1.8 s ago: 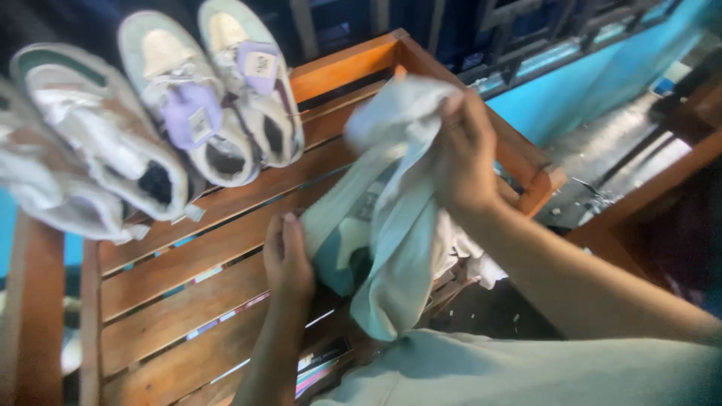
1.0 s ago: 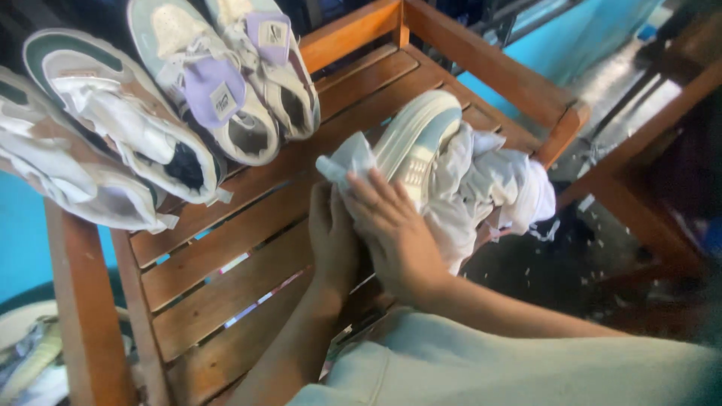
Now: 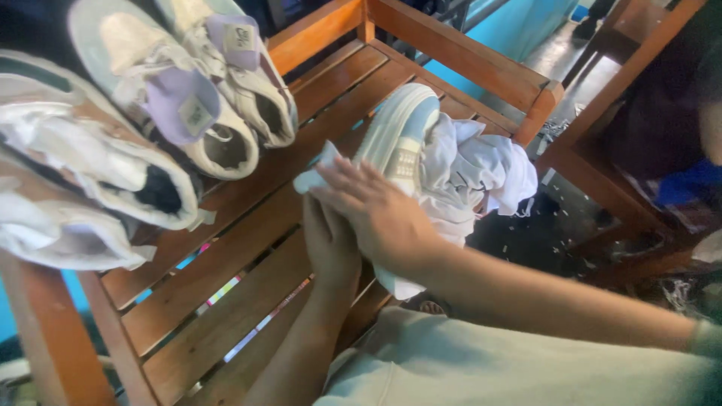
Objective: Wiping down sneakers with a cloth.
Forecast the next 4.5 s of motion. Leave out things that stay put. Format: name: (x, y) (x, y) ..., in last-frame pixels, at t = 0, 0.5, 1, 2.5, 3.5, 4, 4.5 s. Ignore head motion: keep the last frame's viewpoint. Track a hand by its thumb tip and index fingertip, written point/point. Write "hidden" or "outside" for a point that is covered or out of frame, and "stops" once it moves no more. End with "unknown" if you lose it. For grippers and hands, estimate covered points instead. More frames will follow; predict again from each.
white and light blue sneaker: (397, 147) (395, 185) (416, 173) (375, 184) (411, 162) (398, 165) (324, 203)
white cloth with black print: (434, 209) (443, 171) (455, 165) (470, 162) (496, 141) (459, 151) (430, 154)
left hand: (330, 192)/(345, 184) (350, 198)/(362, 199) (371, 203)/(374, 196) (342, 189)/(340, 168) (403, 154)/(383, 145) (370, 127)/(372, 118) (344, 121)/(347, 130)
right hand: (360, 206)/(317, 184) (416, 76)/(387, 70) (448, 77)/(427, 74) (499, 9)/outside (488, 67)/(488, 72) (397, 131)/(388, 119) (373, 180)/(355, 157)

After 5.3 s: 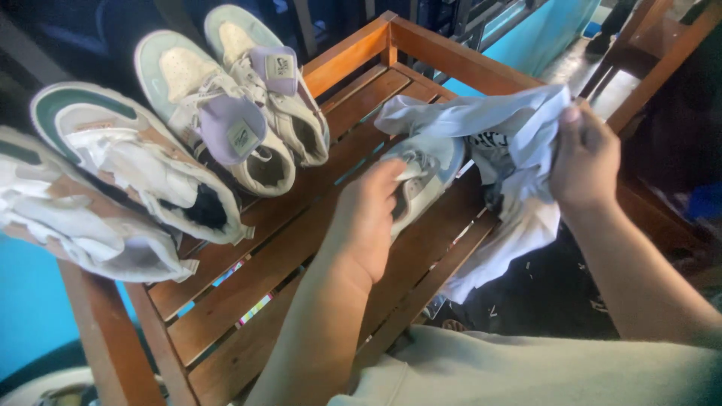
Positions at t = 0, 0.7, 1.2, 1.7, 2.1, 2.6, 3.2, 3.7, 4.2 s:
white and light blue sneaker: (420, 178) (429, 167) (424, 161) (381, 168) (363, 235) (394, 173) (421, 169) (442, 162) (415, 174)
white cloth with black print: (519, 169) (565, 112) (481, 165) (491, 151) (472, 167) (471, 175) (480, 158) (504, 136) (495, 143)
left hand: (392, 165)/(411, 168) (370, 160)/(402, 160) (398, 143)/(421, 149) (385, 152)/(416, 141) (368, 159)/(397, 154) (364, 151)/(400, 154) (396, 152)/(415, 149) (409, 142)/(421, 143) (399, 154)/(418, 152)
right hand: (573, 108)/(549, 116) (618, 5)/(587, 14) (451, 144)/(435, 135) (427, 181)/(404, 173) (411, 191)/(400, 172) (428, 168)/(424, 154) (492, 136)/(481, 135) (512, 76)/(498, 85) (435, 160)/(437, 152)

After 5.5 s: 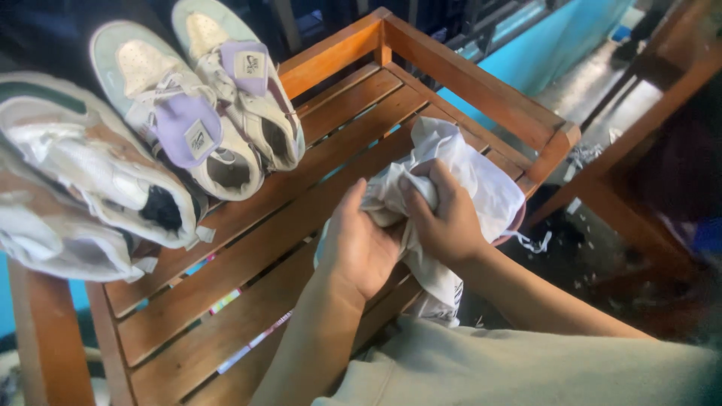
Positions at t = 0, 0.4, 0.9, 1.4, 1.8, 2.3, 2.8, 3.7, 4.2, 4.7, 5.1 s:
white and light blue sneaker: (378, 209) (389, 205) (332, 238) (367, 210) (290, 267) (323, 230) (274, 270) (403, 184) (403, 182) (332, 237) (300, 250)
white cloth with black print: (457, 192) (467, 199) (455, 192) (426, 220) (396, 220) (410, 224) (390, 218) (474, 163) (468, 199) (453, 185) (414, 203)
left hand: (358, 170)/(400, 177) (365, 165)/(409, 171) (355, 194)/(387, 185) (348, 174)/(368, 184) (297, 201)/(339, 200) (286, 216)/(336, 200) (271, 197)/(318, 198) (353, 146)/(400, 155) (377, 142)/(415, 147) (365, 188)/(392, 179) (344, 194)/(360, 192)
right hand: (400, 188)/(407, 178) (415, 162)/(420, 169) (364, 193)/(365, 156) (397, 165)/(406, 161) (314, 234)/(317, 213) (354, 204)/(364, 174) (324, 242)/(330, 224) (474, 122)/(473, 116) (430, 156)/(427, 156) (385, 209)/(359, 181) (348, 221)/(335, 197)

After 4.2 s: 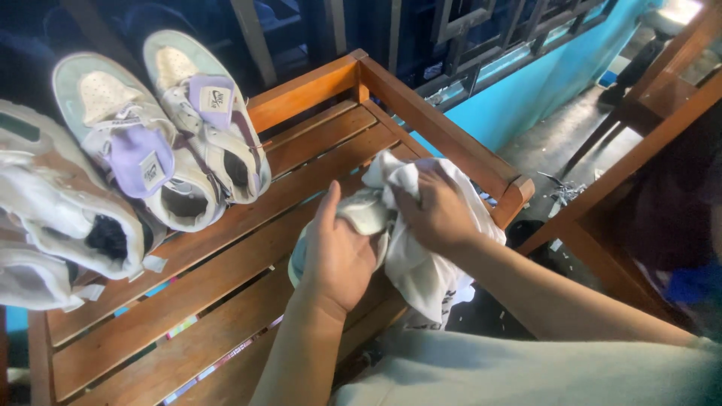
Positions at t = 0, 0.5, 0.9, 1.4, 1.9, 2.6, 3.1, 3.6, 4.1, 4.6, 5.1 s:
white and light blue sneaker: (359, 220) (280, 275) (246, 287) (295, 256) (268, 276) (325, 259) (287, 275) (340, 247) (279, 268) (312, 257) (322, 249)
white cloth with black print: (429, 237) (401, 229) (361, 246) (390, 238) (389, 244) (410, 237) (415, 232) (421, 224) (427, 232) (412, 232) (403, 267)
left hand: (331, 181)/(375, 184) (313, 229)/(348, 216) (291, 234)/(316, 228) (273, 209)/(309, 209) (305, 222)/(329, 225) (297, 217)/(327, 221) (329, 208)/(339, 216) (322, 211)/(331, 213) (304, 211)/(331, 214) (290, 213)/(329, 214) (283, 216)/(330, 215)
right hand: (391, 193)/(391, 192) (333, 250)/(310, 219) (296, 260)/(286, 234) (394, 233)/(385, 238) (315, 256)/(316, 230) (380, 188)/(380, 206) (389, 265)/(378, 266) (416, 192)/(418, 203) (360, 275)/(349, 239) (352, 248)/(352, 225) (372, 208)/(377, 202)

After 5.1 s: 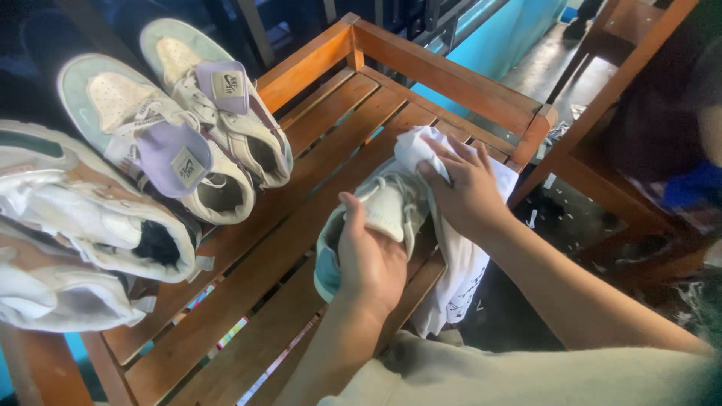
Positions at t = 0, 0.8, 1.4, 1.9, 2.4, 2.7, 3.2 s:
white and light blue sneaker: (378, 214) (368, 214) (371, 223) (391, 213) (392, 209) (389, 213) (393, 216)
white cloth with black print: (457, 220) (448, 212) (447, 208) (458, 198) (469, 179) (458, 221) (464, 213)
left hand: (338, 186)/(376, 181) (329, 183)/(378, 178) (333, 186)/(376, 179) (349, 175)/(386, 178) (352, 176)/(385, 171) (356, 172)/(389, 164) (379, 191)/(387, 196)
right hand: (418, 167)/(416, 162) (412, 144)/(409, 139) (411, 171)/(408, 163) (439, 192)/(449, 145) (448, 132)/(452, 113) (414, 168)/(399, 150) (439, 155)/(415, 125)

